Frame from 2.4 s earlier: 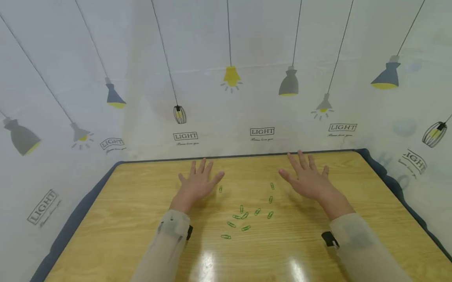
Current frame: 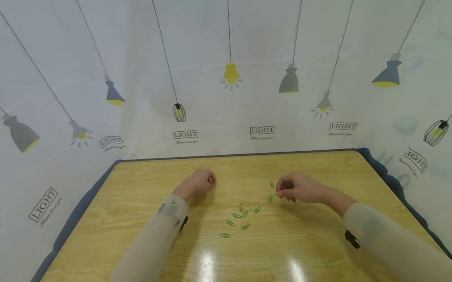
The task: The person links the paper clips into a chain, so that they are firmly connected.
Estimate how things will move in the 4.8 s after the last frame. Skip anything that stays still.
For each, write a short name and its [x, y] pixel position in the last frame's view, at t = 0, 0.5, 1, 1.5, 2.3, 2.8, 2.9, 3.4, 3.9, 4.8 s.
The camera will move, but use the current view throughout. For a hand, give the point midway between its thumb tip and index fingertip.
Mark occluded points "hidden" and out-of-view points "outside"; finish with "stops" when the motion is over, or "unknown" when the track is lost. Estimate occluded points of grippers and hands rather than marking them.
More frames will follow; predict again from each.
green paper clip: hidden [228, 187] [243, 180] [248, 179] [246, 179] [249, 178] [249, 178] [245, 179] [239, 178] [243, 177]
green paper clip: [276, 193] [266, 184] [254, 180] [251, 175] [251, 172] [251, 171] [251, 171] [248, 178] [244, 190] [248, 181]
left hand: [215, 183] [231, 178] [243, 175] [247, 176] [245, 177] [247, 171] [248, 172] [245, 173] [240, 171] [241, 172]
right hand: [275, 192] [264, 180] [253, 175] [252, 170] [253, 169] [252, 167] [252, 167] [248, 178] [246, 188] [249, 177]

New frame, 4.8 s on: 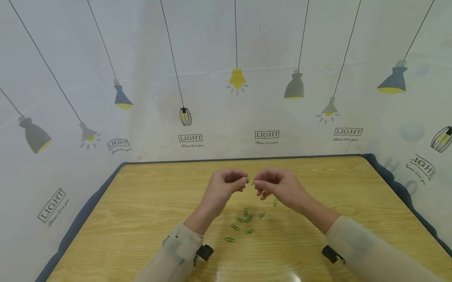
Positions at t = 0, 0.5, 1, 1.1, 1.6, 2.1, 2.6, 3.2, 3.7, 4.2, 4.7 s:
green paper clip: [253, 184] [251, 184] [251, 185] [251, 184] [254, 181] [253, 182] [251, 180] [238, 182] stops
green paper clip: [277, 190] [277, 190] [277, 190] [277, 190] [277, 190] [277, 190] [277, 190] [277, 190] [275, 189] [273, 190] [275, 177]
left hand: [246, 175] [247, 176] [247, 177] [247, 177] [248, 179] [253, 180] [249, 178] [237, 181] stops
right hand: [254, 181] [252, 185] [252, 187] [252, 186] [256, 182] [254, 182] [253, 182] [274, 177] [275, 189] [275, 190] [273, 177]

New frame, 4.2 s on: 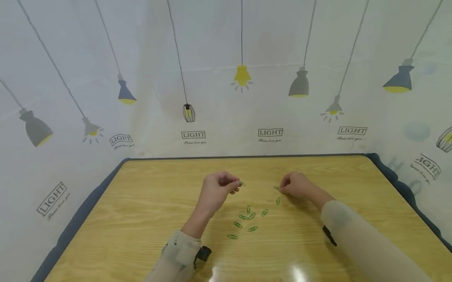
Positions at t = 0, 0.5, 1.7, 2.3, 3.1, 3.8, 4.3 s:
green paper clip: [277, 188] [279, 175] [247, 177] [247, 179] [249, 180] [253, 178] [254, 182]
left hand: [239, 180] [240, 179] [242, 175] [242, 175] [240, 175] [253, 180] [253, 182]
right hand: [278, 188] [276, 175] [249, 176] [250, 176] [253, 179] [255, 177] [256, 180]

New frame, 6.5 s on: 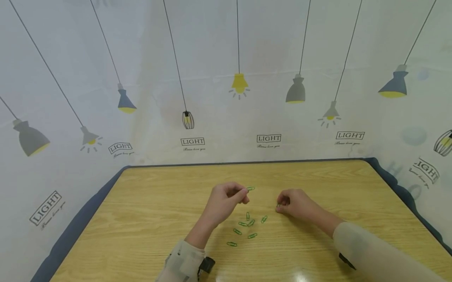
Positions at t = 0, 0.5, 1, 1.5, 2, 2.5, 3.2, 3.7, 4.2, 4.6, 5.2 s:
green paper clip: [277, 208] [277, 199] [268, 178] [258, 184] [254, 186] [257, 187] [256, 190] [257, 190] [256, 187] [255, 185] [253, 183]
left hand: [248, 189] [248, 189] [249, 189] [250, 188] [251, 188] [252, 189] [252, 191] [250, 190] [253, 192] [256, 184] [250, 182]
right hand: [275, 204] [278, 198] [267, 177] [257, 178] [255, 182] [255, 183] [254, 187] [257, 185] [257, 182] [255, 181] [253, 182]

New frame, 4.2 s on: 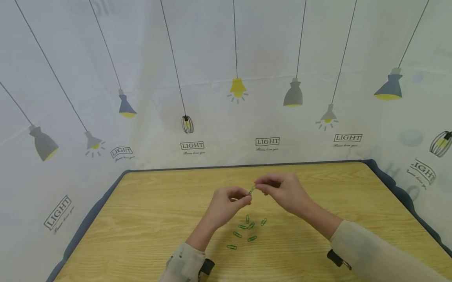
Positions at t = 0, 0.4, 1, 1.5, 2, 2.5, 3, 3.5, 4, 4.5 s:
green paper clip: [263, 222] [263, 222] [263, 222] [263, 222] [263, 222] [263, 222] [264, 221] [265, 207] [266, 193] [261, 180]
left hand: [251, 194] [254, 186] [248, 184] [246, 185] stops
right hand: [255, 184] [253, 183] [251, 184] [252, 186] [258, 197] [259, 215] [264, 216] [265, 199] [265, 189] [260, 179]

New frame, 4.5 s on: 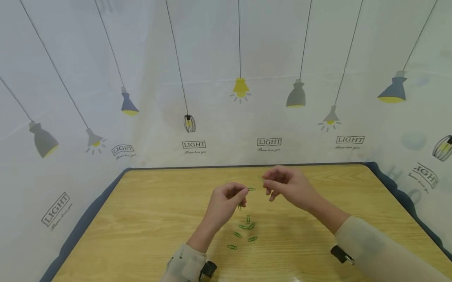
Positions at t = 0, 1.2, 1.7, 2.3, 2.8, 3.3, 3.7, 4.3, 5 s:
green paper clip: [263, 180] [255, 187] [255, 185] [252, 186] [251, 189] [250, 190] [246, 189] [242, 189] [240, 188]
left hand: [248, 188] [250, 188] [247, 188] [250, 186] [249, 187] [248, 188] [243, 186] [239, 186] [236, 186]
right hand: [262, 180] [254, 185] [257, 183] [254, 183] [251, 189] [251, 190] [250, 186] [250, 213] [251, 235]

